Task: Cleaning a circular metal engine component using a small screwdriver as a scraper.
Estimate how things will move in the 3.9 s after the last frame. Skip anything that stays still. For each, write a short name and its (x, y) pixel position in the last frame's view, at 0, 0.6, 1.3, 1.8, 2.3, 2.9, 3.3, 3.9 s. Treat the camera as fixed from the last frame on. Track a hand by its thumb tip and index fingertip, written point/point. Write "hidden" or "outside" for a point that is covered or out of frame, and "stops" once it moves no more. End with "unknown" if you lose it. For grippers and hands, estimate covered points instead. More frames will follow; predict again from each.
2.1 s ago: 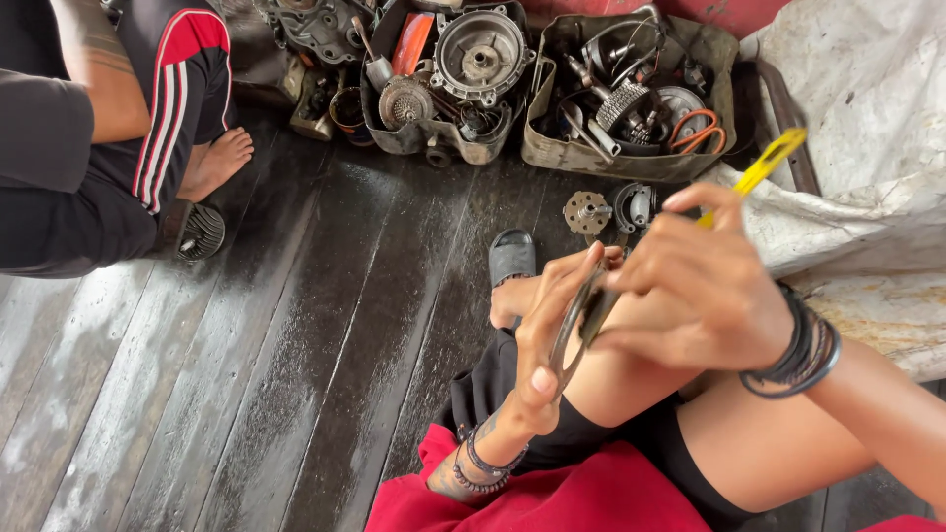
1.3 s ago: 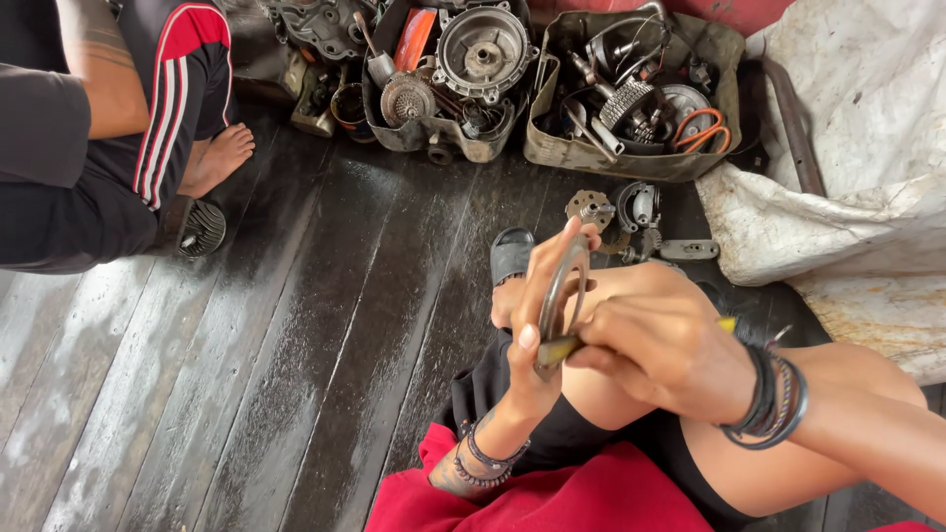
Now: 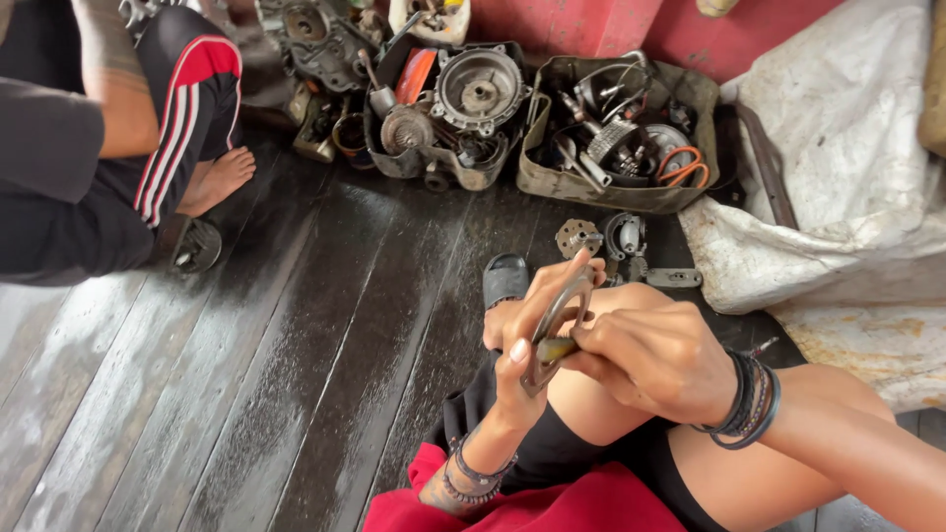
circular metal ring plate: (559, 328) (556, 327) (570, 327) (557, 327) (540, 317) (533, 325) (484, 311) (530, 305)
yellow-handled brush: (591, 350) (598, 340) (625, 348) (611, 354) (605, 363) (562, 347) (685, 279) (621, 318)
left hand: (524, 350)/(581, 258) (528, 357)/(583, 260) (539, 372)/(592, 269) (526, 371)/(579, 268) (519, 365)/(562, 262) (502, 358)/(557, 260) (416, 358)/(469, 230) (475, 316)/(503, 240)
right hand: (569, 352)/(580, 345) (579, 342)/(593, 335) (593, 350)/(612, 339) (588, 361)/(601, 344) (591, 371)/(593, 347) (553, 357)/(559, 339) (641, 274)/(641, 262) (589, 321)/(604, 326)

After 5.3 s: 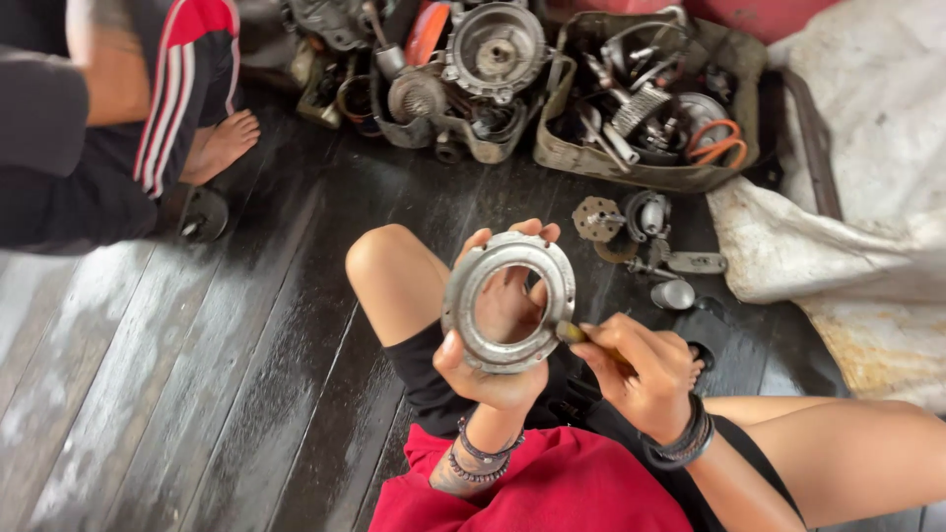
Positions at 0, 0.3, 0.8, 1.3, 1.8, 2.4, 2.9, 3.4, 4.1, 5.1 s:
circular metal ring plate: (510, 301) (503, 313) (499, 319) (514, 324) (543, 324) (544, 320) (480, 336) (476, 328) (502, 335) (561, 337)
yellow-handled brush: (609, 352) (514, 387) (504, 423) (564, 392) (687, 348) (710, 344) (526, 370) (488, 411) (538, 427) (701, 394)
left hand: (457, 328)/(487, 237) (456, 347)/(486, 247) (463, 360)/(490, 257) (474, 372)/(505, 267) (482, 356)/(527, 260) (482, 353)/(531, 261) (431, 379)/(463, 275) (428, 364)/(457, 265) (453, 374)/(501, 273) (498, 353)/(566, 272)
right hand: (580, 344)/(593, 346) (582, 326)/(602, 327) (578, 342)/(596, 345) (589, 341)/(606, 352) (610, 333)/(624, 348) (612, 342)/(625, 354) (568, 343)/(582, 351) (555, 360)/(575, 370) (577, 359)/(598, 374) (622, 371)/(633, 382)

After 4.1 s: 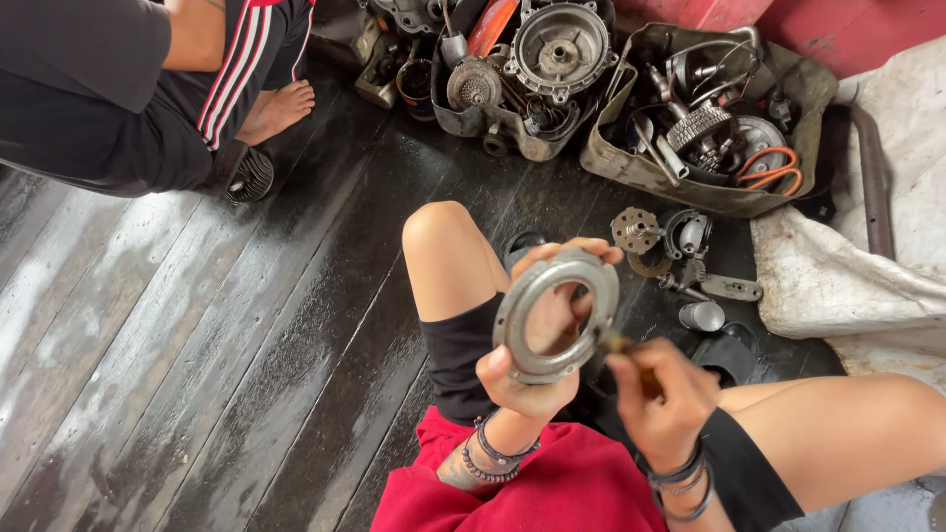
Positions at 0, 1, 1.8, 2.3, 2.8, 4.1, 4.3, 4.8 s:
circular metal ring plate: (557, 316) (613, 328) (560, 281) (546, 210) (525, 185) (566, 201) (551, 201) (572, 207)
yellow-handled brush: (646, 375) (702, 392) (725, 296) (647, 301) (657, 279) stops
small blue-handled screwdriver: (646, 231) (646, 231) (646, 231) (646, 231) (646, 231) (630, 231) (624, 229) (706, 273)
left hand: (506, 348)/(561, 257) (550, 334)/(622, 265) (482, 299)/(541, 218) (497, 217)/(529, 160) (477, 208)/(497, 166) (528, 194)/(547, 157) (513, 194)/(532, 158) (531, 203)/(555, 163)
right hand: (616, 356)/(634, 375) (659, 375)/(666, 388) (725, 263)/(711, 272) (643, 296)/(649, 295) (685, 243)/(682, 234) (621, 246)/(640, 216) (613, 238)/(630, 218) (703, 246)/(693, 229)

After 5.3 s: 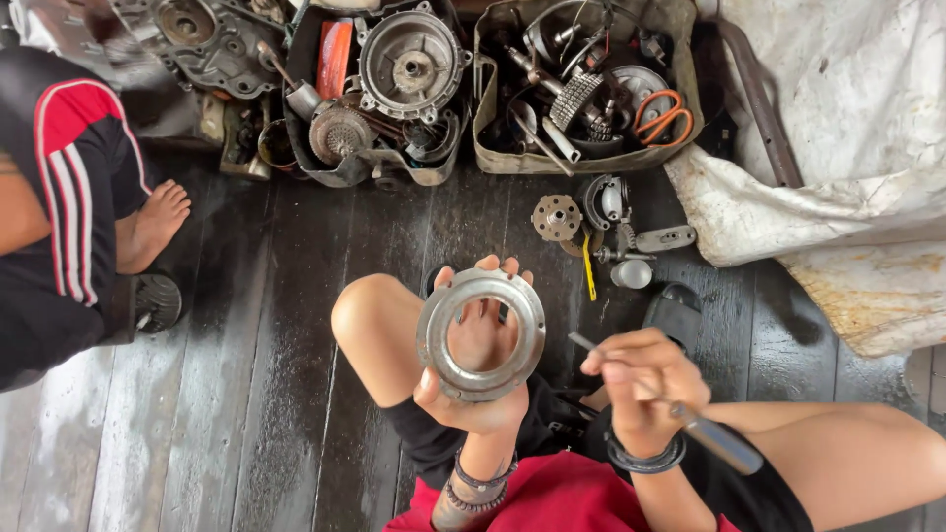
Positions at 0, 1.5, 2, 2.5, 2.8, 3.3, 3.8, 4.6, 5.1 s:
circular metal ring plate: (482, 334) (463, 481) (494, 461) (495, 452) (479, 441) (487, 436) (494, 424) (487, 428) (508, 434)
small blue-handled screwdriver: (673, 406) outside outside outside outside outside (612, 523) (605, 522) outside
left hand: (434, 367)/(450, 273) outside/(413, 455) (457, 527)/(440, 421) (460, 524)/(443, 407) (452, 517)/(430, 403) (462, 507)/(441, 383) (460, 494)/(448, 371) (452, 495)/(444, 372) (469, 503)/(461, 377)
right hand: (614, 364)/(614, 364) (558, 468)/(554, 469) (580, 463)/(574, 465) (581, 461)/(579, 465) (571, 464)/(573, 474) (577, 458)/(574, 470) (581, 448)/(577, 450) (578, 450)/(571, 459) (585, 467)/(584, 471)

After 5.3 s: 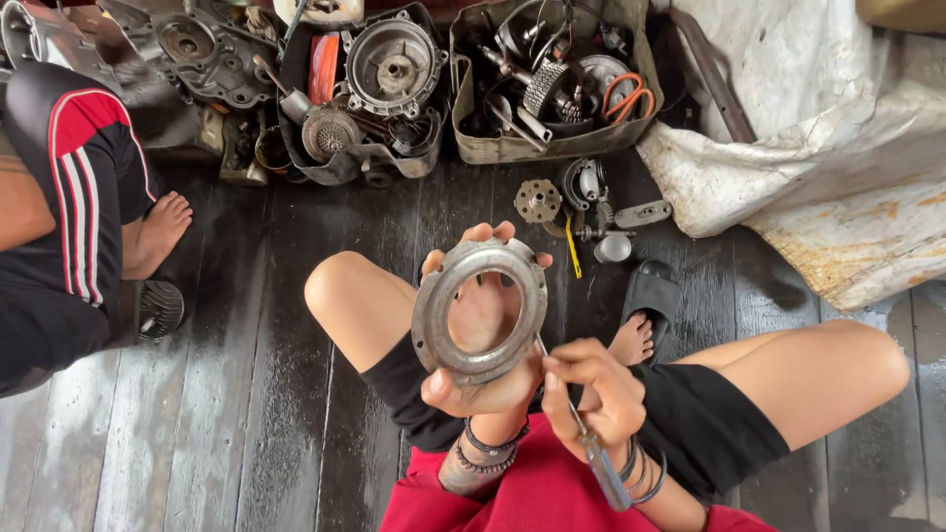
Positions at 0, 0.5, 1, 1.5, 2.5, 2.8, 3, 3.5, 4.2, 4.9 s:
circular metal ring plate: (479, 310) (469, 313) (420, 345) (433, 359) (561, 408) (562, 395) (558, 382) (538, 382) (521, 376) (599, 357)
small blue-handled screwdriver: (584, 430) (584, 427) (569, 414) (588, 418) (696, 497) (675, 492) (675, 481) (670, 468) (647, 473) (697, 437)
left hand: (445, 371)/(441, 263) (428, 380)/(422, 270) (395, 409)/(375, 296) (393, 426)/(384, 304) (482, 476)/(540, 356) (514, 464)/(543, 344) (514, 451)/(537, 331) (499, 450)/(517, 329) (476, 440)/(499, 326) (551, 402)/(600, 307)
right hand: (557, 361)/(559, 372) (546, 363)/(547, 368) (517, 356)/(517, 361) (537, 360)/(535, 373) (622, 422)/(633, 426) (606, 400)/(625, 414) (601, 403)/(626, 411) (612, 400)/(634, 411) (585, 399)/(606, 405) (643, 368)/(661, 377)

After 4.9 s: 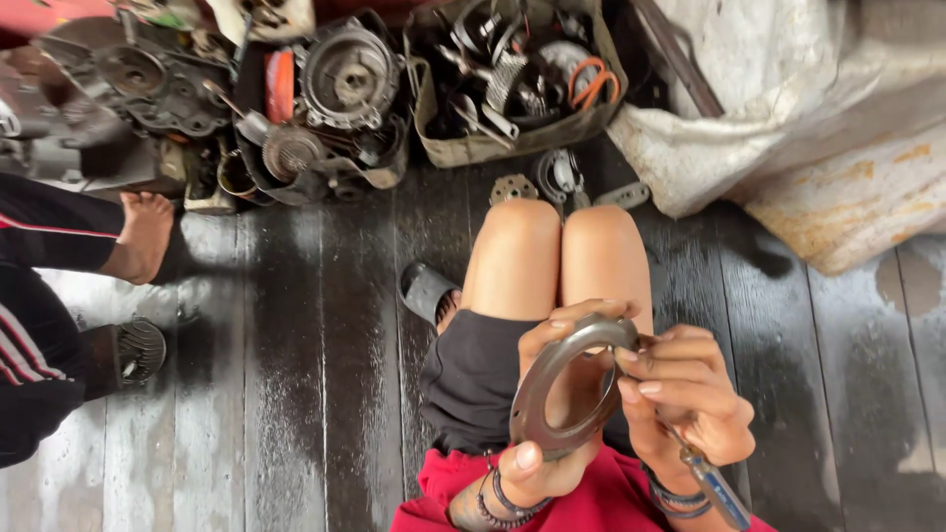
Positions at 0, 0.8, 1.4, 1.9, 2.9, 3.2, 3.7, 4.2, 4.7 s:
circular metal ring plate: (573, 387) (531, 218) (530, 260) (572, 397) (483, 405) (525, 406) (519, 405) (506, 408) (497, 399)
small blue-handled screwdriver: (687, 452) (607, 316) (607, 358) (653, 517) (863, 475) (733, 519) (667, 520) (652, 516) (640, 519)
left hand: (527, 442)/(571, 332) (492, 246)/(545, 194) (495, 258)/(564, 223) (516, 459)/(586, 341) (415, 457)/(469, 317) (446, 442)/(505, 328) (441, 454)/(498, 339) (421, 473)/(479, 344) (421, 462)/(465, 333)
right hand: (626, 382)/(645, 391) (548, 292)/(564, 296) (548, 327)/(563, 336) (580, 448)/(597, 467) (803, 402)/(834, 404) (668, 443)/(679, 448) (608, 437)/(620, 449) (592, 433)/(605, 447) (579, 443)/(594, 457)

